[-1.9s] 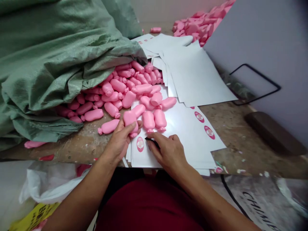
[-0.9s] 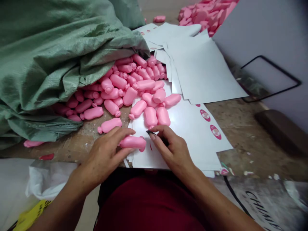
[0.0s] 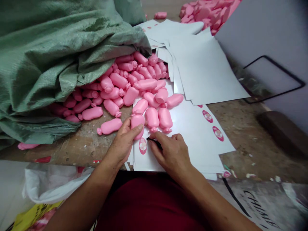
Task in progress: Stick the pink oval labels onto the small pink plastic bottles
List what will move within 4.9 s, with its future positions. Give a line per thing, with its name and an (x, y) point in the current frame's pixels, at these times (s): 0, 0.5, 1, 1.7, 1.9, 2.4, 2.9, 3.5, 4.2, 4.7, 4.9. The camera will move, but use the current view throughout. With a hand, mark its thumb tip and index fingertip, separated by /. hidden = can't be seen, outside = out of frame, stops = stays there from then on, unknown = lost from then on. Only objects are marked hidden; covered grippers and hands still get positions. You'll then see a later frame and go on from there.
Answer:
small pink plastic bottle: (138, 126) (138, 127) (137, 126) (151, 143) (154, 148) (155, 147) (155, 147) (71, 173) hidden hidden hidden
small pink plastic bottle: (111, 126) (111, 126) (111, 126) (111, 126) (111, 126) (111, 126) (111, 126) (111, 126) (106, 119) (124, 127) (132, 130)
pink oval label: (143, 146) (143, 146) (143, 146) (157, 151) (157, 153) (157, 150) (156, 149) hidden hidden hidden hidden
small black blade tool: (154, 141) (154, 141) (154, 142) (169, 143) (169, 145) (169, 142) (169, 139) (182, 138) (221, 136) (273, 133) (265, 138)
left hand: (145, 124)/(143, 120) (147, 125)/(146, 119) (145, 123)/(144, 119) (152, 131)/(153, 129) (146, 127)/(160, 133) (150, 131)/(157, 132) (165, 146)/(161, 135) (74, 179)/(80, 160) (112, 123)/(104, 103) (126, 133)/(126, 120) (135, 137)/(132, 129)
right hand: (153, 139)/(151, 140) (152, 139)/(151, 140) (151, 140)/(152, 141) (163, 143)/(165, 147) (162, 145)/(165, 149) (163, 143)/(168, 149) (168, 138)/(169, 142) (176, 138)/(177, 142) (215, 136)/(213, 137) (280, 122)/(260, 130) (274, 127)/(258, 136)

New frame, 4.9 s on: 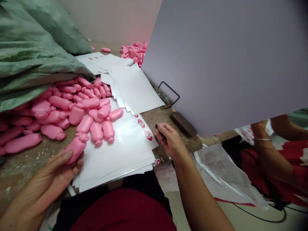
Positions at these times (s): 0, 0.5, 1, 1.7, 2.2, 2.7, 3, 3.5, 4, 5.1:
small pink plastic bottle: (76, 148) (102, 149) (109, 148) (130, 138) (128, 138) (130, 142) (130, 149) (129, 149) (128, 149) (48, 180)
pink oval label: (149, 135) (149, 135) (149, 135) (149, 135) (136, 153) (137, 152) (131, 155) (130, 154) (129, 151) (48, 184)
small black blade tool: (159, 131) (144, 149) (148, 147) (145, 148) (144, 148) hidden hidden hidden (140, 143) hidden
white label backing sheet: (117, 142) (116, 138) (116, 135) (113, 139) stops
left hand: (76, 154)/(72, 147) (109, 154)/(106, 144) (119, 148)/(113, 141) (136, 136)/(131, 132) (134, 135)/(131, 133) (133, 133)/(132, 132) (123, 132)/(135, 137) (124, 135)/(134, 138) (135, 147)/(133, 137) (53, 177)/(60, 166)
right hand: (158, 124)/(159, 131) (140, 150)/(141, 153) (144, 147)/(143, 148) (143, 146)/(142, 148) (139, 146)/(142, 149) (143, 144)/(145, 148) (136, 146)/(137, 151) (134, 145)/(137, 151) (136, 143)/(137, 146) unknown

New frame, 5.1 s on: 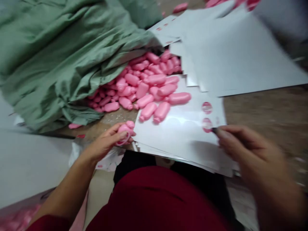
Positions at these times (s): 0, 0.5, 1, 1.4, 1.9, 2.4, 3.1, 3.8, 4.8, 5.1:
small pink plastic bottle: (148, 111) (148, 111) (148, 110) (177, 119) (197, 113) (196, 113) (193, 112) (199, 128) (196, 130) (196, 132)
pink oval label: (207, 125) (207, 125) (207, 125) (207, 125) (207, 125) (207, 125) (209, 124) (200, 136) (198, 135) (196, 136)
small black blade tool: hidden (211, 131) (231, 133) (230, 123) (227, 125) (223, 122) (226, 122) hidden hidden hidden
left hand: (128, 133)/(129, 128) (86, 144)/(86, 141) (143, 115)/(148, 107) (180, 123)/(170, 115) (208, 110)/(202, 108) (209, 110)/(202, 107) (201, 108)/(197, 106) (199, 104)/(208, 116) (193, 113)/(203, 118) (194, 115)/(203, 118)

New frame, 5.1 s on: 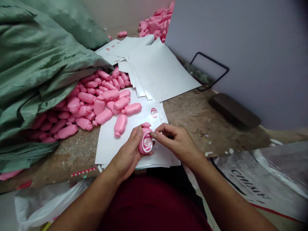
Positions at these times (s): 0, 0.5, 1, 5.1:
small pink plastic bottle: (145, 140) (142, 138) (138, 135) hidden
pink oval label: (147, 142) (143, 141) (138, 137) hidden
small black blade tool: hidden (161, 134) (157, 166) hidden
left hand: (141, 126)/(149, 126) (144, 128)/(145, 127) (137, 127)/(140, 126) unknown
right hand: (151, 133)/(155, 140) (158, 136)/(155, 136) (149, 168)/(140, 151) unknown

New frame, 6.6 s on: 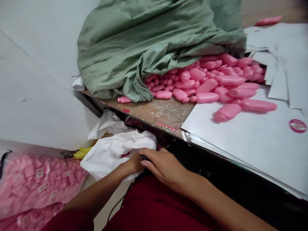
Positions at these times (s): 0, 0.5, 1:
small black blade tool: (145, 158) (147, 151) (159, 140)
white woven sack: (116, 151) (124, 154) (119, 144)
right hand: (143, 162)/(140, 161) (147, 153)/(148, 152) (156, 141)/(155, 141)

